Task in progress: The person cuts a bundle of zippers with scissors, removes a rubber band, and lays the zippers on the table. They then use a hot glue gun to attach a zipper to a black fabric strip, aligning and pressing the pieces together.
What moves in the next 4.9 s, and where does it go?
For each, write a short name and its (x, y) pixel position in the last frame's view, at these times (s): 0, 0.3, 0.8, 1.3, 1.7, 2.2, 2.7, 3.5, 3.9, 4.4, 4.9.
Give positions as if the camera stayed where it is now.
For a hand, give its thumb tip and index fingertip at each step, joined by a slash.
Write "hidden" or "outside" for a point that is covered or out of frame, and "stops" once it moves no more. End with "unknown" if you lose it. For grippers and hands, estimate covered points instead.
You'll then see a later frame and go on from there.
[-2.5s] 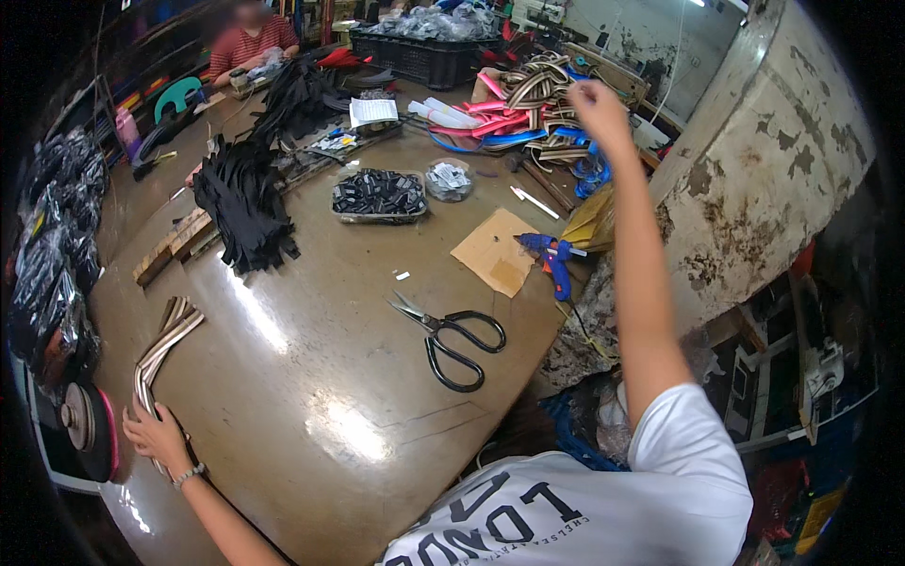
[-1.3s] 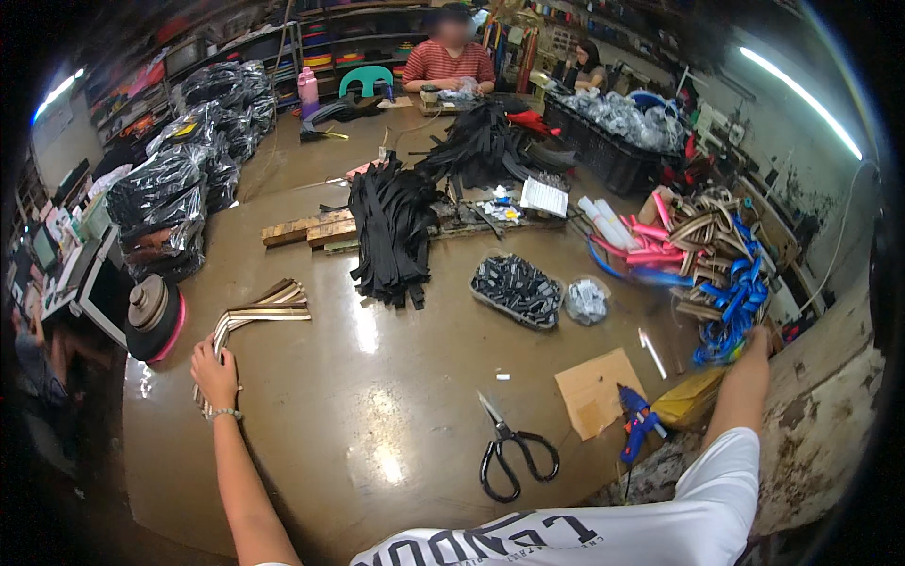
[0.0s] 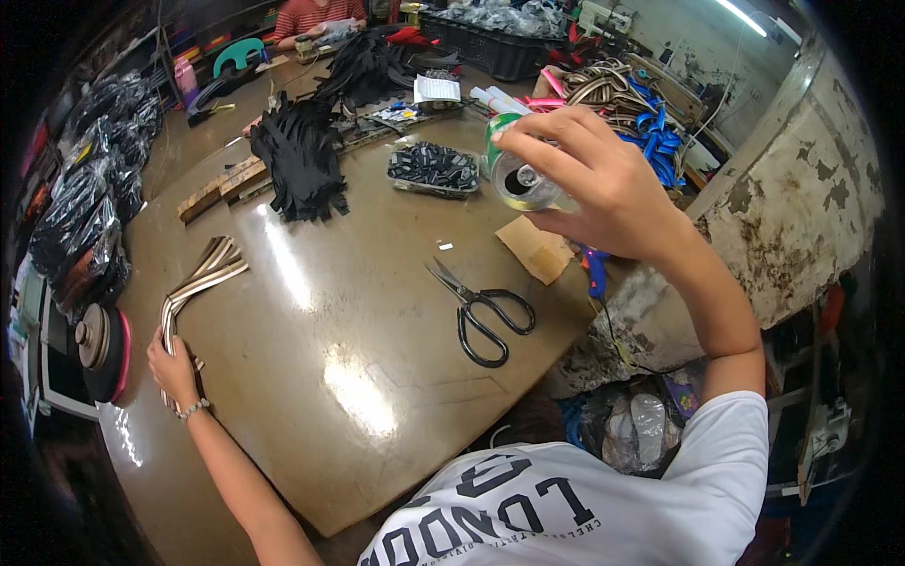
green drink can: (520, 167) (551, 144) (647, 179) (670, 190) (669, 193) (675, 184) (675, 184) hidden hidden hidden hidden
left hand: (173, 340)/(159, 329) (172, 340)/(157, 329) (170, 342)/(155, 330) (167, 354)/(152, 344) (163, 361)/(146, 355) (168, 353)/(151, 344) (172, 349)/(151, 344) (420, 470)/(417, 463) (294, 215)/(284, 228) (281, 191)/(283, 200) (413, 465)/(409, 469)
right hand: (540, 207)/(498, 142) (539, 170)/(536, 112) (668, 147)/(672, 146) (681, 183)/(695, 172) (675, 189)/(691, 190) (672, 162)/(686, 165) (480, 339)/(489, 307) (526, 458)/(502, 476) (485, 343)/(481, 320) (485, 319)/(482, 304) (370, 388)/(366, 393)

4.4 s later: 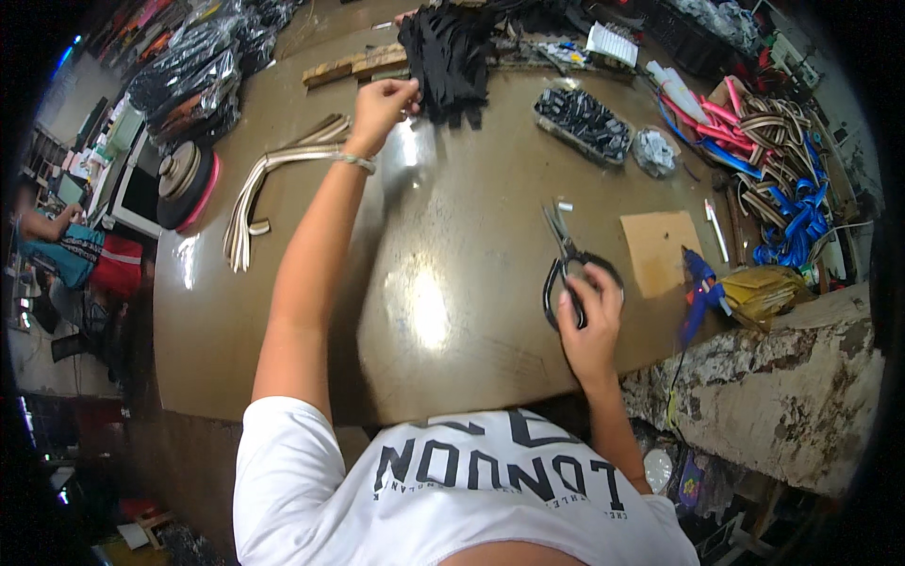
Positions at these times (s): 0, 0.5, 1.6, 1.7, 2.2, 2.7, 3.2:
blue hot glue gun: (703, 287) (703, 287) (703, 287) (707, 285) (669, 260) (458, 304) (456, 301)
black fabric strip: hidden (424, 288) (408, 298) (407, 302) (408, 290) stops
left hand: (414, 85)/(415, 94) (424, 403)/(418, 405) (422, 383)/(414, 346) (421, 384)/(414, 348) (423, 389)/(416, 355) stops
right hand: (570, 299)/(575, 282) (421, 314)/(417, 315) (712, 308)/(747, 313) (698, 286)/(738, 282) (659, 272)/(684, 258) (471, 320)/(477, 274) (468, 317)/(473, 273)

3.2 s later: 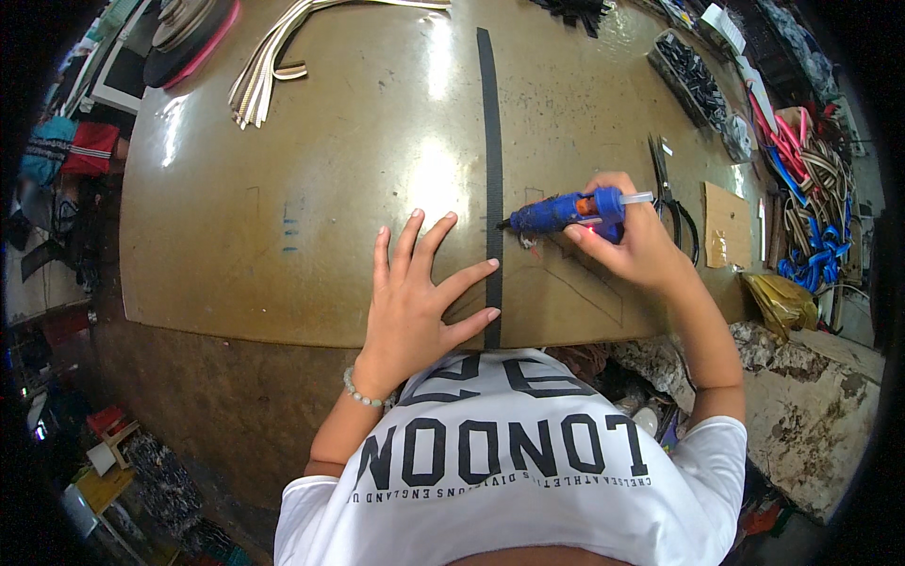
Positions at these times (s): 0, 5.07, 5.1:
blue hot glue gun: (573, 214) (758, 260) (758, 260)
right hand: (571, 235)/(586, 186) (801, 492)/(766, 521) (795, 489)/(756, 513)

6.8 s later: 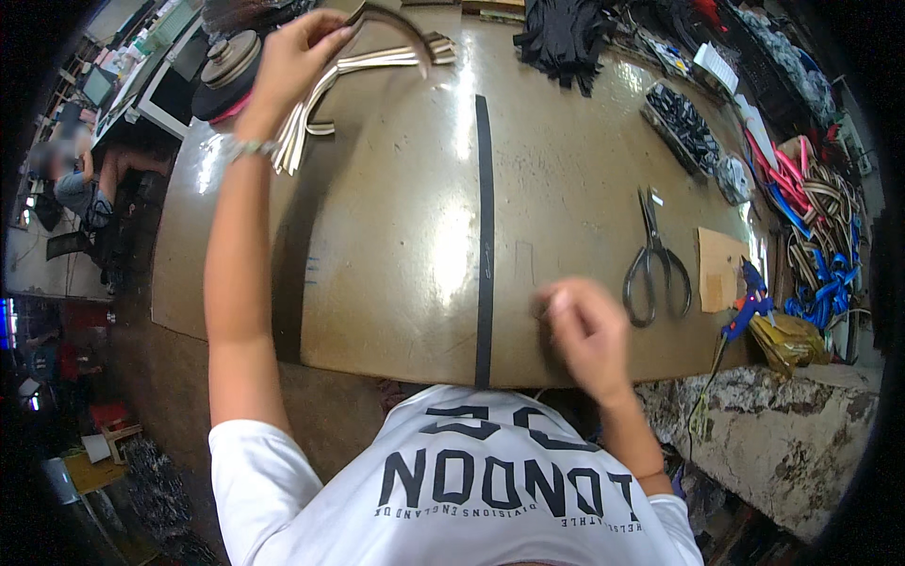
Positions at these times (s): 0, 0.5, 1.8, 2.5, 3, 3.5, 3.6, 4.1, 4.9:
black-handled scissors: (655, 258) (655, 258) (655, 258) (655, 258) (655, 258) (655, 258) (654, 256) (605, 291) (584, 278)
blue hot glue gun: (752, 297) (752, 297) (752, 297) (562, 240) (740, 256) (750, 300) stops
V-shaped brown striped zipper strap: (373, 14) (482, 248) (484, 263) (493, 266) (494, 260) stops
left hand: (346, 41)/(343, 27) (454, 258)/(459, 227) (461, 289)/(485, 261) (473, 278)/(477, 254) (493, 298)/(484, 278) (492, 299)/(488, 291) (489, 295)/(484, 286) (480, 280)/(473, 276) (473, 271)/(464, 268)
right hand: (565, 292)/(558, 281) (497, 248)/(493, 228) (669, 299)/(681, 289) (563, 261)/(582, 241) (732, 262)/(726, 263) (649, 293)/(673, 281) (649, 305)/(671, 285) (610, 316)/(635, 274) (595, 300)/(618, 274)

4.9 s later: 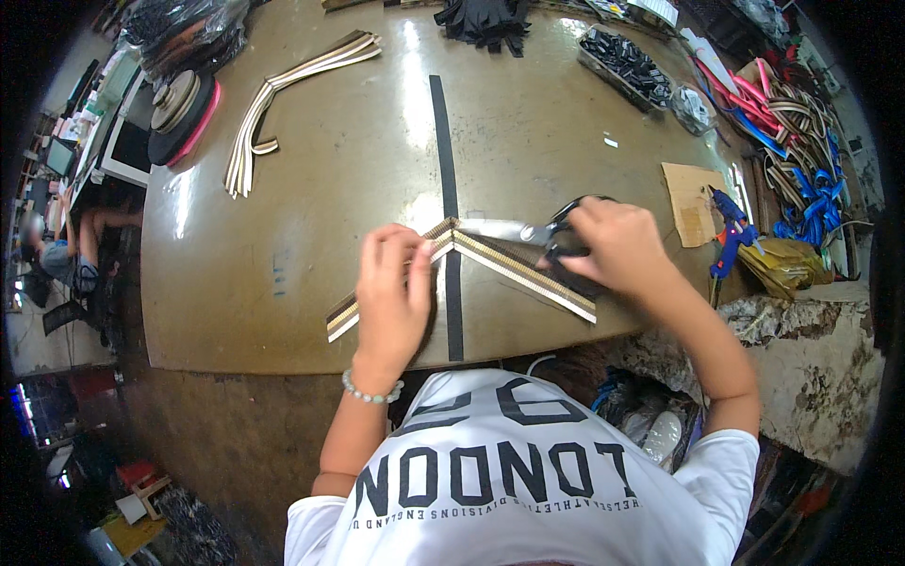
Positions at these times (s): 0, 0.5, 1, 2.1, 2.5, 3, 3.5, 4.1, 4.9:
black-handled scissors: (544, 235) (649, 207) (649, 207) (649, 207) (649, 207) (649, 207) (617, 184) (590, 90) (590, 90)
blue hot glue gun: (733, 228) (733, 228) (728, 220) (516, 196) (523, 247) (723, 216) (724, 226) stops
V-shaped brown striped zipper strap: (452, 233) (452, 235) (452, 236) (460, 236) (459, 235) (457, 237) (456, 238) (458, 237) (471, 237)
left hand: (426, 249)/(418, 249) (288, 254)/(269, 231) (437, 263)/(439, 245) (448, 263)/(447, 245) (446, 263)/(445, 244) (440, 262)/(440, 246) (438, 266)/(439, 252) (441, 260)/(441, 249) (459, 271)/(459, 253)
right hand: (564, 256)/(583, 225) (743, 252)/(764, 265) (715, 230)/(728, 232) (520, 221)/(535, 174) (528, 269)/(542, 219) (721, 215)/(732, 227) (613, 208)/(629, 186) (592, 33)/(602, 38) (566, 194)/(561, 187)

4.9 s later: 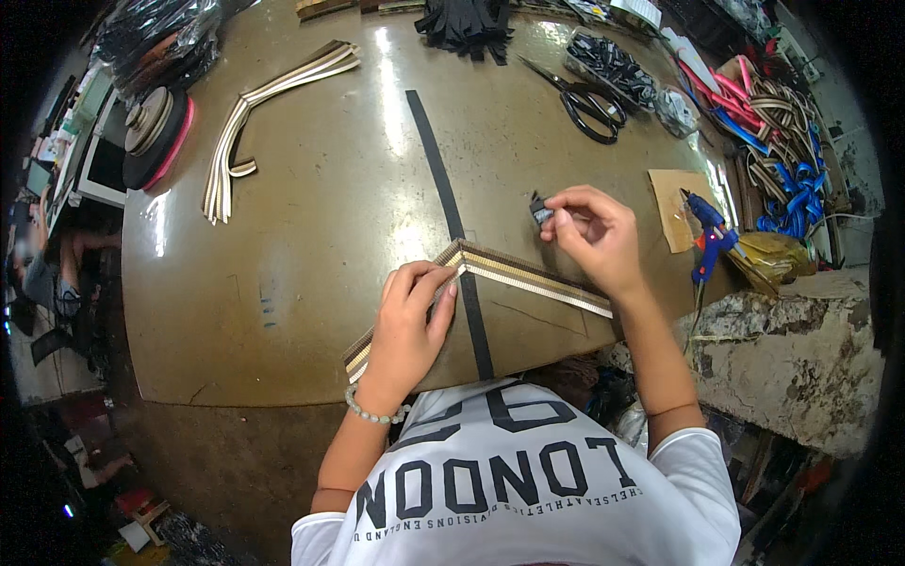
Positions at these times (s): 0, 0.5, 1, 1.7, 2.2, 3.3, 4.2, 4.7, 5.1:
black fabric strip: (455, 229) (455, 229) (455, 229) (463, 242) (465, 245) (455, 208) (455, 200) (453, 189) (450, 193)
V-shaped brown striped zipper strap: (462, 256) (461, 257) (460, 260) (463, 273) (462, 273) (488, 287) (474, 276) (481, 287) (482, 280)
small black and gray label: (542, 215) (556, 180) stops
left hand: (452, 292)/(451, 273) (450, 295)/(450, 279) (450, 298)/(451, 282) (448, 333)/(451, 307) (482, 346)/(475, 300) (469, 286)/(448, 266) (469, 288)/(465, 255) (464, 288)/(462, 251) (446, 290)/(451, 250)
right hand: (558, 210)/(552, 203) (592, 200)/(576, 178) (591, 203)/(572, 181) (485, 277)/(485, 265) (483, 271)/(482, 255) (470, 251)/(470, 235) (519, 297)/(487, 281) (522, 274)/(487, 253) (719, 127)/(724, 125)

